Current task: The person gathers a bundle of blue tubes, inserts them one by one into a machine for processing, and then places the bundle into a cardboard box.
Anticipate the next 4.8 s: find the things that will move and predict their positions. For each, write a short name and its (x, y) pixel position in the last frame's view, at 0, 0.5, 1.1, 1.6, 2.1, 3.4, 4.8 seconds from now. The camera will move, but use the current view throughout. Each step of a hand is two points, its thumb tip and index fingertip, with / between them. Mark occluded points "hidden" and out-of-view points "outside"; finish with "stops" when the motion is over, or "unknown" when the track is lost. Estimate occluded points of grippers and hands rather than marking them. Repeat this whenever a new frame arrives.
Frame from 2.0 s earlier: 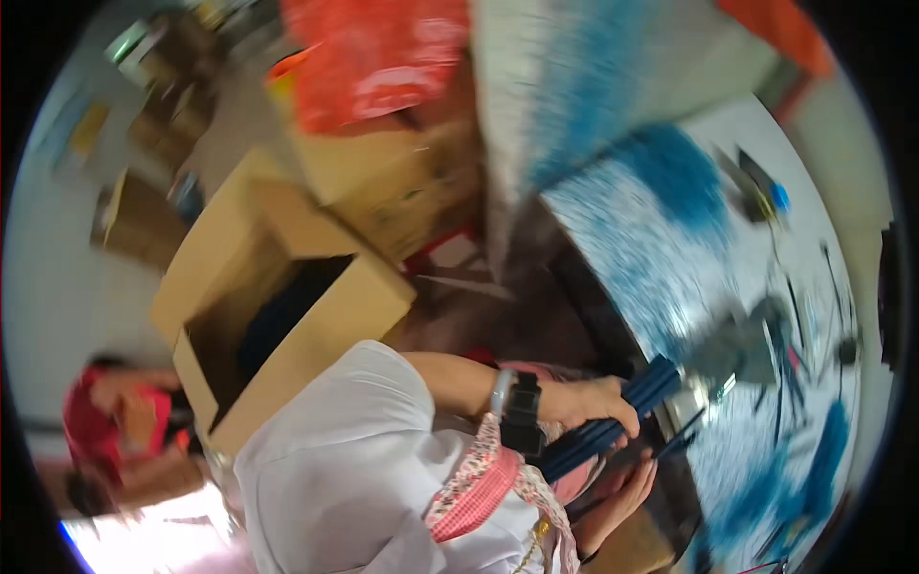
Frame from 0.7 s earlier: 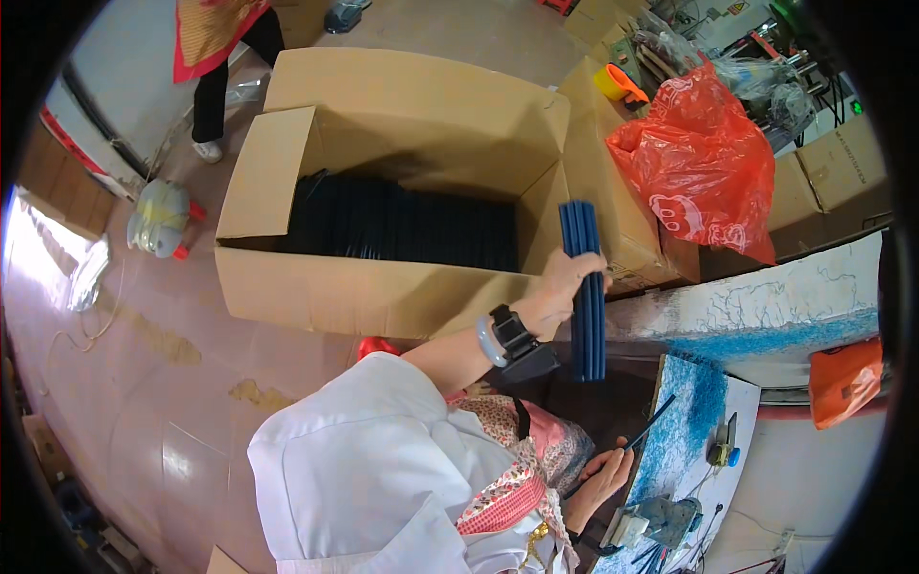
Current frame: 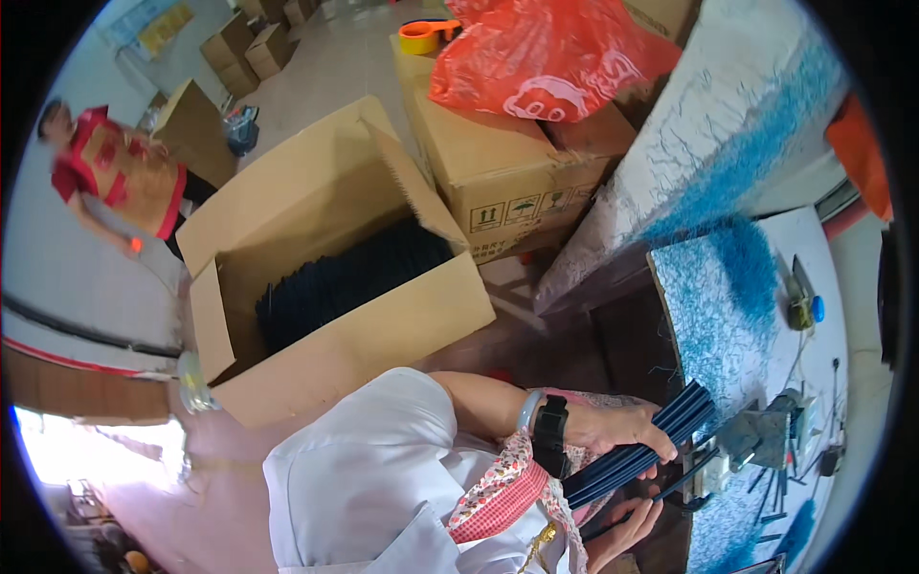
bundle of blue tubes: (640, 446) (641, 425) (647, 443) (658, 468) (671, 475) (654, 479) (667, 473)
single blue tube: (665, 494) (645, 503) (665, 503) (675, 496) (674, 503) (670, 501) hidden
left hand: (672, 455)/(672, 447) (664, 427)/(657, 433) (665, 452)/(664, 445) (672, 478)/(673, 470) (681, 488)/(680, 479) (662, 491)/(663, 487) (676, 487)/(675, 480)
right hand: (646, 502)/(649, 488) (620, 507)/(630, 497) (663, 507)/(657, 495) (677, 494)/(671, 484) (676, 504)/(668, 493) (665, 497)/(668, 485) (659, 496)/(667, 490)

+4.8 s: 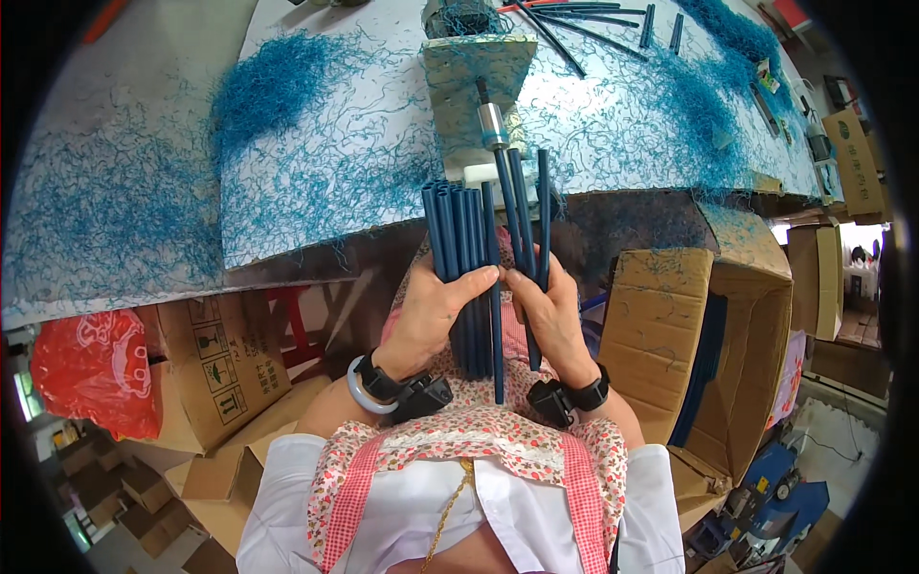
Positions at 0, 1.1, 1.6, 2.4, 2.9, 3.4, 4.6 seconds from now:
bundle of blue tubes: (465, 280) (461, 264) (471, 294) (474, 275) (458, 273) (484, 264) (506, 260)
left hand: (492, 267)/(490, 254) (495, 251)/(494, 236) (496, 272)/(497, 261) (508, 256)/(511, 248) (486, 267)/(490, 258) (515, 242)/(516, 241) (513, 233)/(518, 232)
right hand: (512, 274)/(512, 253) (508, 291)/(504, 265) (516, 275)/(510, 250) (512, 298)/(513, 268) (509, 286)/(506, 270) (517, 300)/(518, 266) (515, 308)/(519, 296)

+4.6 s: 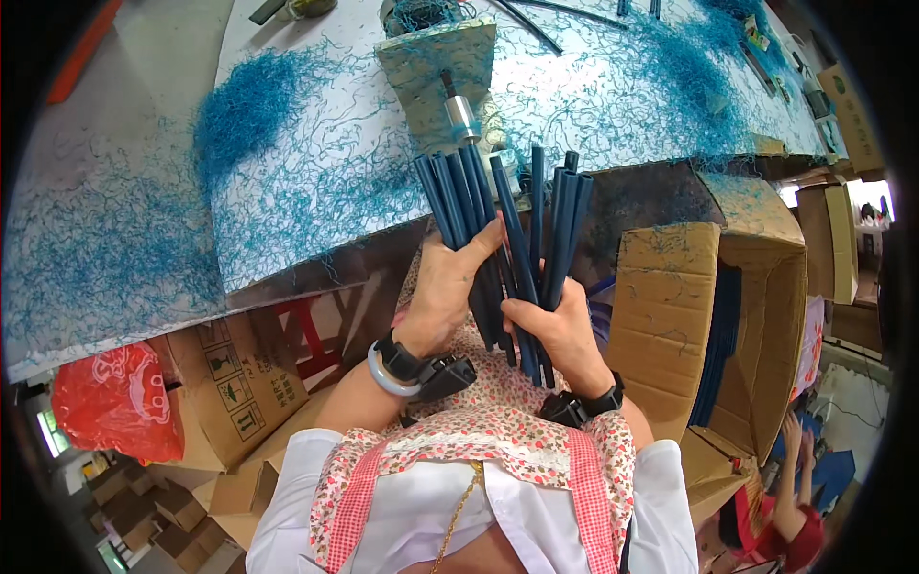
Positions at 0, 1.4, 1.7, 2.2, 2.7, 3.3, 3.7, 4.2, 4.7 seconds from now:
bundle of blue tubes: (495, 258) (506, 269) (513, 262) (508, 253) (502, 259) (539, 264) (536, 260) (534, 272) (548, 274)
left hand: (499, 230)/(505, 227) (499, 230)/(503, 236) (497, 225)/(496, 236) (496, 209)/(501, 221) (493, 212)/(511, 223) (493, 216)/(502, 233) (500, 215)/(512, 225) (509, 223)/(525, 233) (499, 210)/(515, 231)
right hand: (509, 307)/(513, 294) (509, 321)/(510, 302) (506, 307)/(502, 279) (509, 313)/(503, 282) (498, 327)/(508, 288) (509, 328)/(505, 292) (516, 321)/(516, 276) (518, 334)/(527, 290) (515, 333)/(517, 297)

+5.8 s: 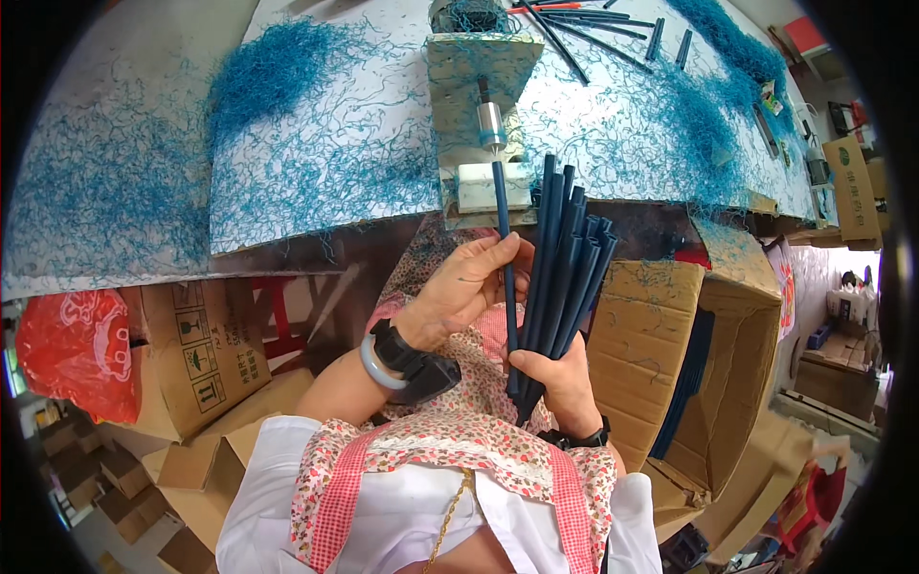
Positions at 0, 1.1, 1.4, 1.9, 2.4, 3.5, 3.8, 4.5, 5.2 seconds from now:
bundle of blue tubes: (554, 290) (453, 245) (388, 270) (396, 295) (398, 294) (391, 286) (397, 314) (396, 320) (407, 319)
left hand: (506, 233)/(526, 247) (459, 289)/(442, 253) (384, 291)/(361, 265) (386, 321)/(372, 290) (389, 325)/(373, 291) (404, 339)/(385, 302) (404, 357)/(386, 315) (403, 356)/(386, 319) (407, 351)/(392, 312)
right hand: (513, 354)/(523, 313) (471, 256)/(424, 257) (458, 258)/(416, 267) (451, 281)/(448, 268) (457, 297)/(459, 295) (477, 313)/(465, 258) (486, 320)/(459, 269) (443, 327)/(428, 302) (455, 319)/(431, 305)

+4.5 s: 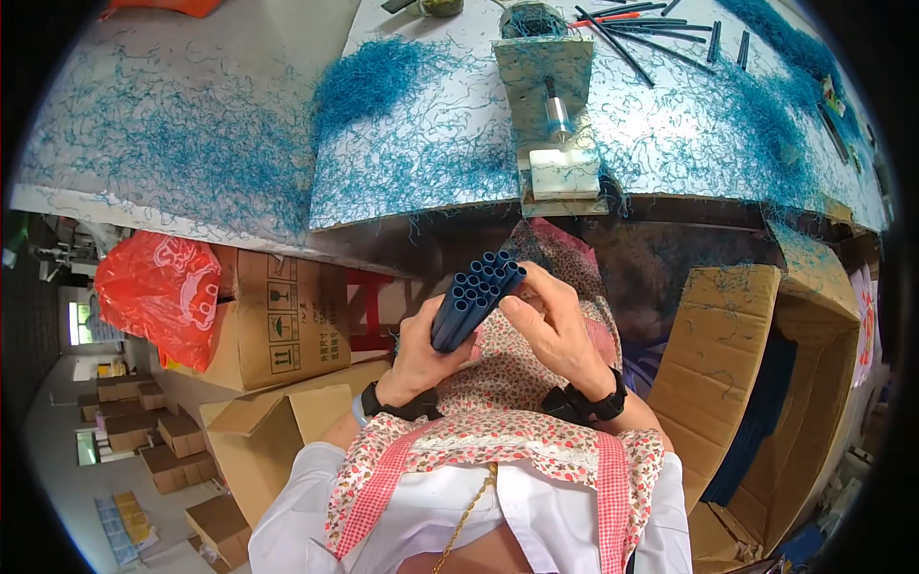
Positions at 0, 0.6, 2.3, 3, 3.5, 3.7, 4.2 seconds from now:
bundle of blue tubes: hidden hidden hidden (694, 452) (665, 444) (682, 458) (804, 447)
left hand: (474, 339)/(461, 298) (478, 334)/(467, 292) (281, 473)/(288, 468) (429, 262)/(420, 265) (462, 292)/(450, 297) (468, 293)/(455, 298) (519, 294)/(518, 293)
right hand: (508, 297)/(498, 277) (523, 298)/(501, 282) (773, 294)/(760, 264) (683, 458)/(707, 459) (659, 451)/(679, 448) (672, 464)/(687, 462) (785, 442)/(801, 427)

